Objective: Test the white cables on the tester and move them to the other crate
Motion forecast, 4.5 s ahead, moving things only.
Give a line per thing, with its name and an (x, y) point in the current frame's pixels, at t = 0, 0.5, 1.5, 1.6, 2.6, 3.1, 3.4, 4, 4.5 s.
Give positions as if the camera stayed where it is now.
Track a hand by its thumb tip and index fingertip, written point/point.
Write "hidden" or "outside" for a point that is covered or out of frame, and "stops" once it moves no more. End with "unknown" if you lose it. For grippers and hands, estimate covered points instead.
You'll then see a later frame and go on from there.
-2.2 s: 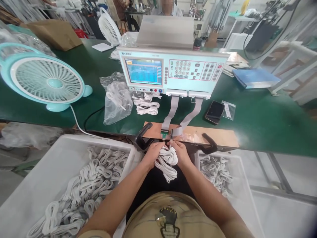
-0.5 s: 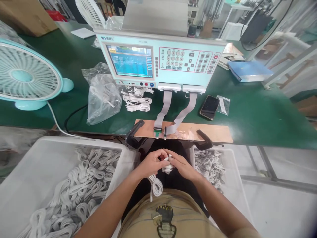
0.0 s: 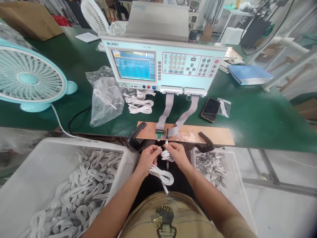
coiled white cable: (162, 175) (159, 170) (159, 169) (159, 170) (170, 177) (179, 160) (176, 159) (171, 166) (167, 159)
left hand: (161, 149)/(160, 151) (160, 146)/(160, 152) (161, 140)/(159, 148) (161, 140)/(160, 148) (171, 147)/(170, 154) (172, 171)/(173, 170) (176, 175)/(178, 175) (168, 166)/(171, 167) (165, 153)/(166, 154)
right hand: (166, 145)/(165, 149) (165, 143)/(163, 146) (166, 141)/(162, 145) (165, 142)/(162, 146) (194, 172)/(192, 164) (182, 160)/(179, 160) (179, 162)/(177, 159) (177, 167)/(177, 155) (170, 148)/(168, 152)

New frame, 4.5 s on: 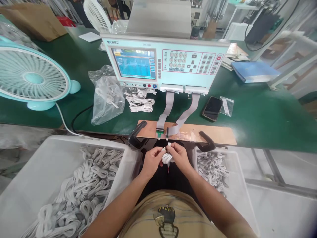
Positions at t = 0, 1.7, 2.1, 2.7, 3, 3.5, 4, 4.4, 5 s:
coiled white cable: (167, 158) (163, 151) (161, 151) (160, 152) (161, 152) (177, 168) hidden hidden hidden
coiled white cable: hidden hidden hidden (63, 187) (142, 171) (161, 174) (171, 168) (166, 166) (167, 159)
coiled white cable: hidden hidden hidden (56, 197) (135, 176) (156, 180) (172, 182) (147, 179) (150, 172)
left hand: (165, 151)/(166, 153) (120, 152)/(124, 151) (94, 198)/(90, 194) (54, 176)/(50, 178) (144, 145)/(147, 146) (164, 148)/(165, 153) (170, 149)/(171, 156) (160, 154)/(163, 158) (166, 155)/(167, 147)
right hand: (170, 147)/(168, 151) (164, 143)/(165, 143) unknown

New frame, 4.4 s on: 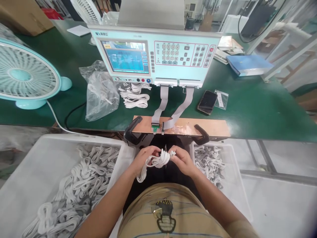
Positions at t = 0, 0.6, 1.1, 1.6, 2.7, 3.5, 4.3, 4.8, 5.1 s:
coiled white cable: (161, 159) (163, 152) (161, 149) (161, 149) (158, 146) (158, 149) hidden hidden hidden
coiled white cable: (143, 173) (146, 165) (147, 164) (138, 163) (148, 159) (150, 160) (164, 160) (172, 161) (164, 161)
left hand: (155, 148)/(159, 152) (162, 149)/(162, 141) (157, 141)/(157, 143) (155, 140)/(155, 147) (155, 136)/(157, 142) (156, 134)/(155, 140) (158, 139)/(160, 145) (170, 159)/(171, 159) (162, 156)/(164, 158)
right hand: (172, 156)/(170, 157) (163, 144)/(163, 145) (162, 138)/(162, 141) (161, 137)/(160, 140) (161, 135)/(158, 137) (161, 135)/(159, 138) (172, 166)/(167, 161) (170, 164)/(168, 153) (167, 163)/(164, 159)

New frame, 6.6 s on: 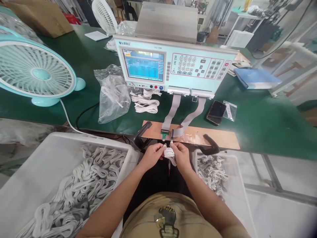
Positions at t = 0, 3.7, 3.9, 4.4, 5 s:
coiled white cable: hidden hidden (157, 162) (163, 165) (176, 173)
coiled white cable: hidden hidden (152, 168) (160, 169) (171, 179)
right hand: (172, 144)/(171, 148) (171, 144)/(168, 147) (171, 145)/(170, 149) (171, 144)/(171, 150) (194, 176)/(193, 170)

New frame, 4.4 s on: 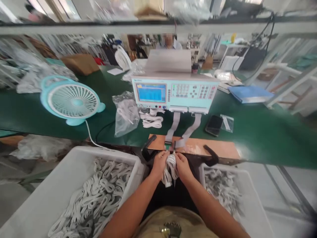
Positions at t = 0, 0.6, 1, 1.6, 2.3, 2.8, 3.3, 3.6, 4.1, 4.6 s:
coiled white cable: (167, 175) (180, 184) (182, 184) (180, 188) (172, 167) (171, 166) (171, 165) (171, 166) (171, 166) (174, 172)
coiled white cable: (164, 178) (175, 189) (175, 196) (158, 194) (167, 184) (158, 177) (164, 177) (162, 181) (162, 179) (167, 186)
left hand: (171, 153)/(170, 157) (178, 167)/(177, 168) (178, 175)/(179, 170) (174, 180)/(177, 178) (170, 161)/(169, 162) (168, 156)/(169, 161) (168, 155)/(170, 159) (168, 154)/(169, 160) (169, 152)/(168, 159) (172, 158)/(172, 163)
right hand: (173, 155)/(173, 160) (197, 187)/(196, 181) (180, 181)/(178, 172) (177, 184)/(174, 182) (176, 157)/(176, 160) (174, 154)/(175, 158) (174, 154)/(174, 158) (174, 154)/(173, 159) (174, 154)/(171, 156) (178, 160)/(180, 166)

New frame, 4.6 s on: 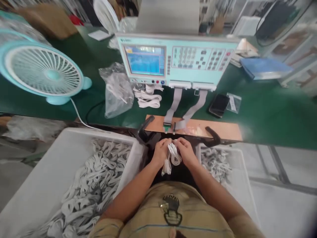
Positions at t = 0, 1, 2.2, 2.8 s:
coiled white cable: (166, 166) (177, 166) (173, 148) (172, 148)
left hand: (171, 140)/(172, 144) (177, 158)/(178, 160) (168, 139)/(169, 140) (166, 138)/(167, 143)
right hand: (178, 142)/(179, 147) (181, 158)/(181, 150) (174, 137)/(171, 139) (174, 134)/(172, 136)

